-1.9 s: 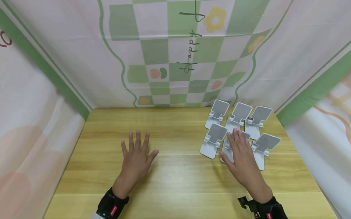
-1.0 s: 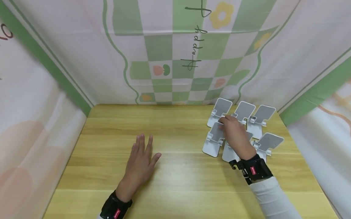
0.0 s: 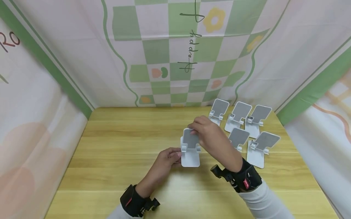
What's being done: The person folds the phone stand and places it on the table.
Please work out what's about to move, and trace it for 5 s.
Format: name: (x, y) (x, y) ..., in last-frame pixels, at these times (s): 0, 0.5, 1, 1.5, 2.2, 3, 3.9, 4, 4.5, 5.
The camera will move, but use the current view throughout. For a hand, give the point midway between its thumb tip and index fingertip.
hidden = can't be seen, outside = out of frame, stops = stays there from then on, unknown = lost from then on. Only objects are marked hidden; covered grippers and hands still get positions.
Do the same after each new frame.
white folding phone stand: (190, 148) (183, 149) (179, 145) (178, 143) (179, 144) (179, 143) (176, 144) (177, 144) (173, 143) (170, 138)
left hand: (187, 153) (184, 155) (180, 151) (178, 149) (179, 150) (180, 148) (178, 147) (178, 147) (176, 144) (169, 140)
right hand: (196, 130) (187, 132) (183, 134) (182, 136) (182, 134) (182, 124) (183, 127) (182, 128) (179, 133) (173, 141)

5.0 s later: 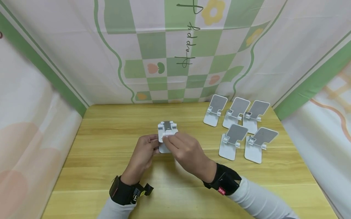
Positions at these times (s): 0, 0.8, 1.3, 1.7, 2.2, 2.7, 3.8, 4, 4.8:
white folding phone stand: (167, 136) (165, 136) (166, 138) (168, 138) (169, 138) (169, 139) (164, 140) (163, 140) (110, 128)
left hand: (167, 138) (165, 137) (165, 139) (166, 139) (168, 139) (169, 140) (169, 137) (169, 138) (116, 131)
right hand: (171, 139) (169, 145) (179, 136) (179, 139) (180, 139) (180, 141) (173, 146) (172, 147) (233, 124)

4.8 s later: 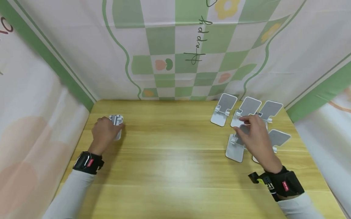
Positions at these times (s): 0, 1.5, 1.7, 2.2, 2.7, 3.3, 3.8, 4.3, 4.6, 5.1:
white folding phone stand: (237, 145) (240, 144) (240, 144) (232, 139) (205, 140) (196, 147) (192, 141) stops
left hand: (122, 128) (119, 127) (119, 127) (133, 115) (184, 141) (193, 148) (187, 145) (186, 143) (187, 143) (189, 145)
right hand: (243, 125) (252, 127) (253, 127) (245, 123) (216, 121) (201, 126) (195, 129) stops

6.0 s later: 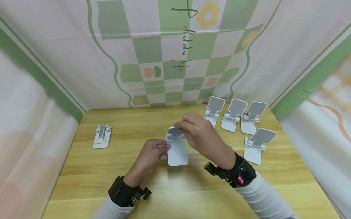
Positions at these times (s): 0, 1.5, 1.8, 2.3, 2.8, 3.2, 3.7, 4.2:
white folding phone stand: (177, 147) (171, 140) (172, 139) (171, 140) (170, 141) (165, 140) (163, 141) (139, 136)
left hand: (176, 145) (168, 136) (167, 136) (169, 137) (168, 137) (171, 140) (169, 141) (147, 138)
right hand: (183, 129) (184, 137) (184, 138) (184, 140) (182, 143) (175, 145) (172, 146) (205, 134)

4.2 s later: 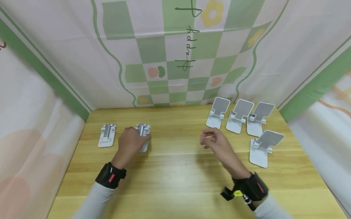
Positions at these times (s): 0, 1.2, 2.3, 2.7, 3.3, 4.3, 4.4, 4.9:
white folding phone stand: (143, 136) (125, 136) (122, 138) stops
white folding phone stand: (263, 148) (262, 149) (238, 137) (204, 140) (191, 147) (189, 138) stops
left hand: (150, 138) (133, 138) (157, 128) (184, 142) (190, 150) (187, 144) stops
right hand: (209, 136) (278, 135) (254, 119) (216, 120) (198, 127) (193, 129) stops

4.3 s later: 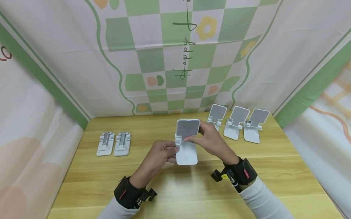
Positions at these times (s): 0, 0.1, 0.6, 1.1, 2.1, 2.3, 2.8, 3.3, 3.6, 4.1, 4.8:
white folding phone stand: (187, 142) (187, 142) (187, 144) (184, 143) (180, 147) (180, 147) (176, 146) (173, 138) (173, 136) (172, 138) (174, 140)
left hand: (185, 148) (185, 149) (186, 150) (183, 149) (180, 148) (180, 147) (178, 146) (173, 140) stops
right hand: (191, 134) (191, 134) (189, 133) (189, 126) (190, 129) (189, 131) (186, 141) (180, 148) (177, 149) (186, 134) (185, 140)

